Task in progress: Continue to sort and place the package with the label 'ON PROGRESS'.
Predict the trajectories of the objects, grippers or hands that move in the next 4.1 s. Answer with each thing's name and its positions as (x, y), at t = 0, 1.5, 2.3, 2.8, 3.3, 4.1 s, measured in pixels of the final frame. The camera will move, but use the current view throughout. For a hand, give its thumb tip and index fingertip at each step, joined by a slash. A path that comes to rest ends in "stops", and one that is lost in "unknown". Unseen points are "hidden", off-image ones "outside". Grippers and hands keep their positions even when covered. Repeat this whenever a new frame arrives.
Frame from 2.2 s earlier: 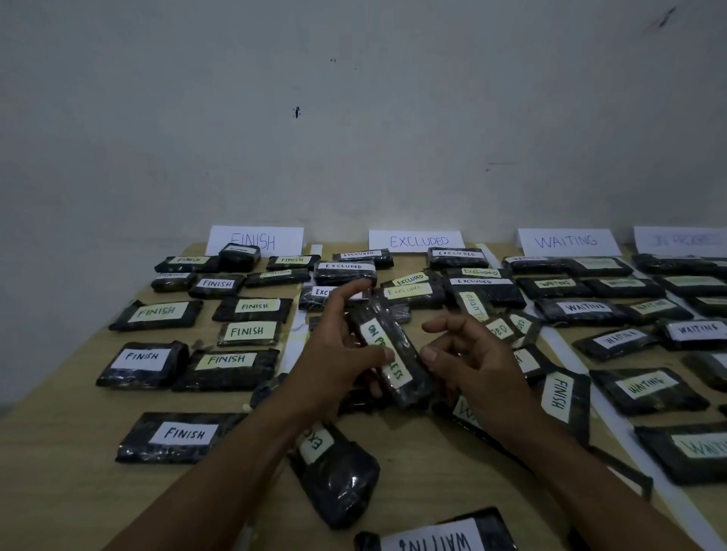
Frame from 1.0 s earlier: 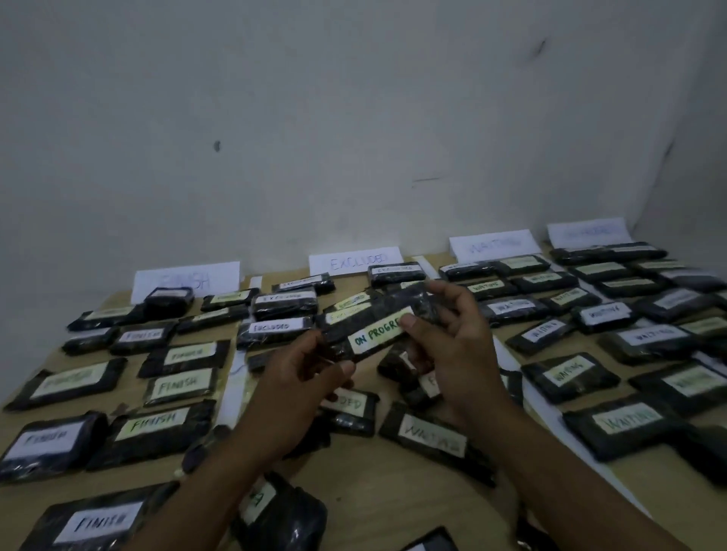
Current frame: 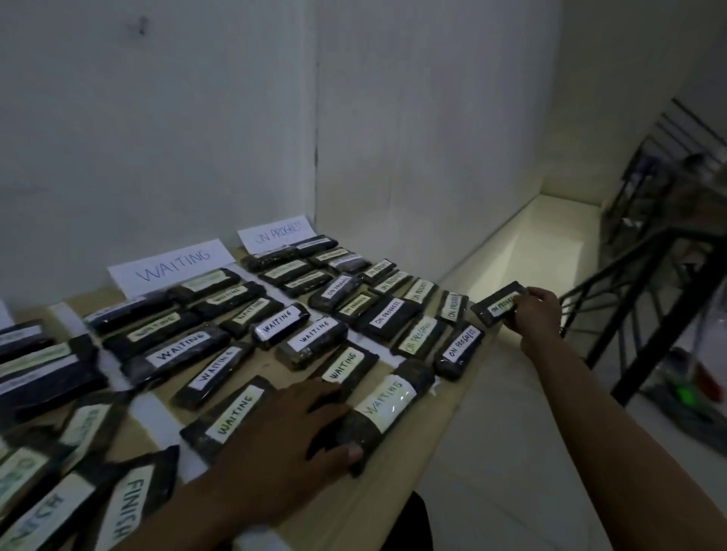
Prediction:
left hand: (359, 443)/(358, 394) outside outside unknown
right hand: (518, 297)/(521, 286) outside outside outside unknown

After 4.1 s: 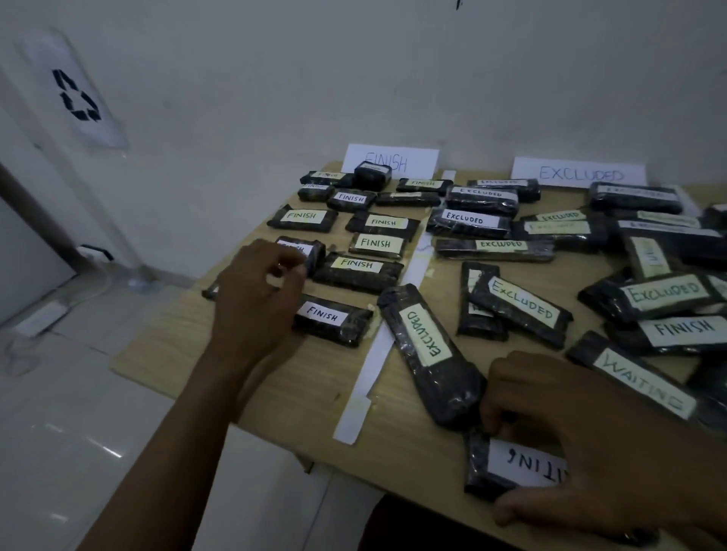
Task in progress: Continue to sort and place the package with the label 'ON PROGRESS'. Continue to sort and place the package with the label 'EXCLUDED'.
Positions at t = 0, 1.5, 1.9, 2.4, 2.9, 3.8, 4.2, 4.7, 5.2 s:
black EXCLUDED package with green label: (523, 304) (523, 304) (523, 304) (523, 304) (523, 304) (529, 297) (575, 267) (516, 286) (519, 309)
black EXCLUDED package with green label: (482, 302) (482, 302) (482, 302) (482, 302) (482, 302) (482, 302) (489, 312) (484, 329) (478, 340)
long thin EXCLUDED package: (494, 248) (494, 248) (494, 248) (494, 248) (494, 248) (494, 248) (494, 248) (494, 248) (509, 248)

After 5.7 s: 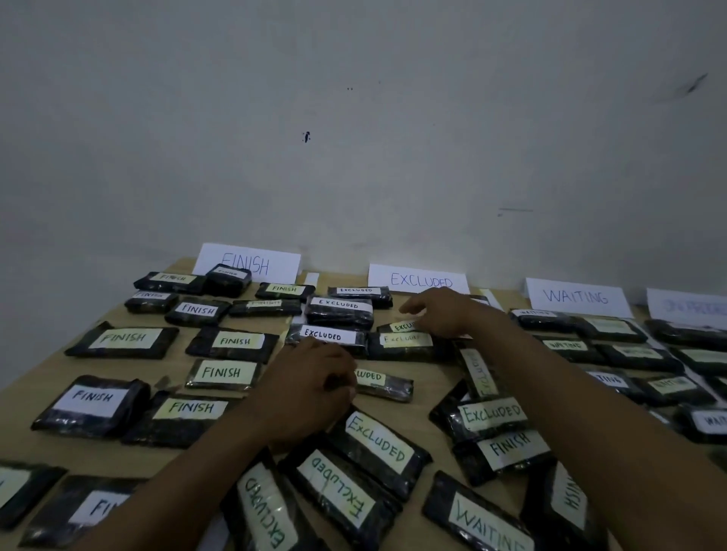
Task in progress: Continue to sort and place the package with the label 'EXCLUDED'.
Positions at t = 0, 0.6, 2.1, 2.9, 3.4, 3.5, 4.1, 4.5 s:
black EXCLUDED package with green label: (379, 445) (379, 445) (373, 459) (305, 430) (279, 474) stops
black EXCLUDED package with green label: (340, 491) (340, 491) (340, 491) (340, 491) (375, 437) (380, 414) (376, 419) (348, 412)
long thin EXCLUDED package: (369, 382) (371, 381) (360, 377) (352, 377) stops
left hand: (354, 382)/(357, 383) (352, 384)/(358, 384) (341, 392)/(348, 382) (290, 396)/(289, 381) (313, 381)/(318, 381) (322, 374)/(337, 375) (356, 400)/(366, 389) (315, 383)/(320, 361)
right hand: (416, 321)/(401, 307) (407, 312)/(400, 302) (383, 462)/(369, 407) (340, 484)/(350, 450) (383, 449)/(369, 406) (393, 426)/(381, 381) (364, 454)/(385, 331) (392, 426)/(392, 404)

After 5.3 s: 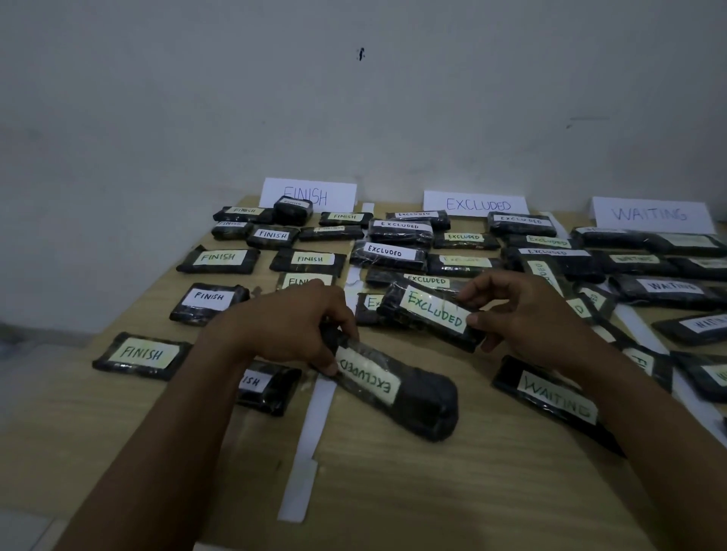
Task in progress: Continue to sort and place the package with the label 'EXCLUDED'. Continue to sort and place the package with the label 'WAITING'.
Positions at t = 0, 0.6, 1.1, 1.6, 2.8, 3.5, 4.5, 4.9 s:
black EXCLUDED package with green label: (433, 311) (413, 346) stops
large black EXCLUDED package: (389, 383) (374, 352) (391, 372) (426, 405) (410, 412) stops
black WAITING package with green label: (557, 399) (557, 399) (557, 399) hidden (614, 399) outside outside outside
left hand: (340, 366)/(363, 337) (349, 311)/(358, 276) (426, 330)/(426, 321) (408, 336)/(414, 322) (542, 383)/(548, 353) outside outside outside
right hand: (467, 318)/(461, 298) (426, 333)/(413, 322) (456, 305)/(425, 275) (482, 396)/(480, 374) (611, 441)/(622, 382) outside outside outside

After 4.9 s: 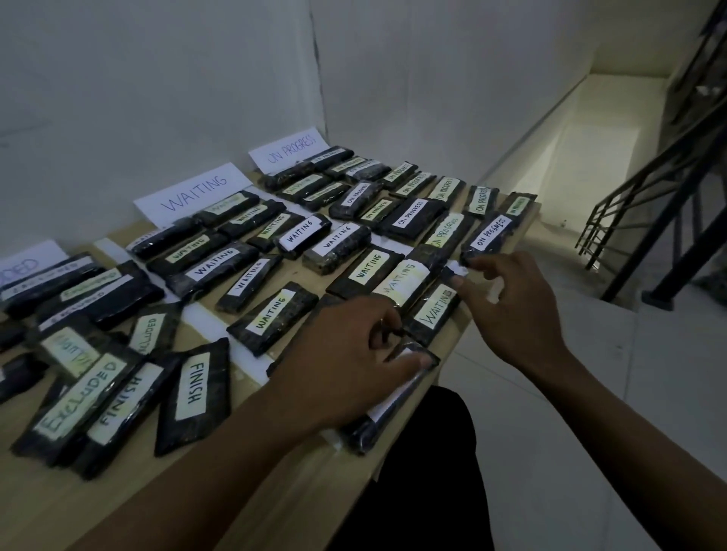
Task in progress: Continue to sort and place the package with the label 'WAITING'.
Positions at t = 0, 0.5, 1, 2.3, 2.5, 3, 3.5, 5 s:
black WAITING package with white label: (390, 400) (383, 402) (366, 386) stops
wide black FINISH package: (194, 391) (194, 391) (194, 391) (193, 359) (193, 339) (188, 401) (91, 398) hidden
black EXCLUDED package with green label: (77, 400) (77, 400) (77, 400) (67, 491) (39, 527) stops
small black EXCLUDED package: (69, 350) (69, 350) (69, 350) (69, 350) (89, 364) (102, 378) hidden hidden
left hand: (429, 353)/(402, 333) (344, 354)/(335, 335) (302, 344)/(304, 327) (24, 489)/(60, 451) (76, 382)/(37, 380) (54, 439)/(68, 369) (16, 390)/(33, 362) unknown
right hand: (456, 273)/(469, 258) (390, 357)/(382, 325) (378, 347)/(368, 337) (155, 316)/(123, 295) (163, 287)/(133, 272) (150, 361)/(119, 352) (66, 354)/(59, 312) unknown

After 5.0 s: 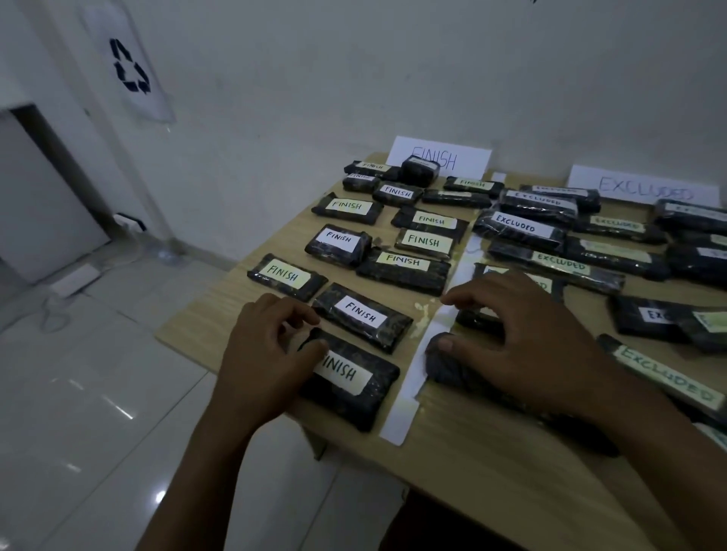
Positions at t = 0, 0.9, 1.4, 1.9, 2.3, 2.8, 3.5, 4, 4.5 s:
small black EXCLUDED package: hidden outside (726, 279) outside outside outside outside stops
black EXCLUDED package with white label: (650, 317) (650, 317) (650, 317) (650, 317) (650, 317) (650, 317) (709, 355) outside outside
left hand: (326, 342)/(321, 323) outside (708, 310)/(726, 269) (706, 286)/outside outside outside (683, 346)/outside outside outside
right hand: (434, 340)/(436, 300) outside outside outside outside outside outside outside outside

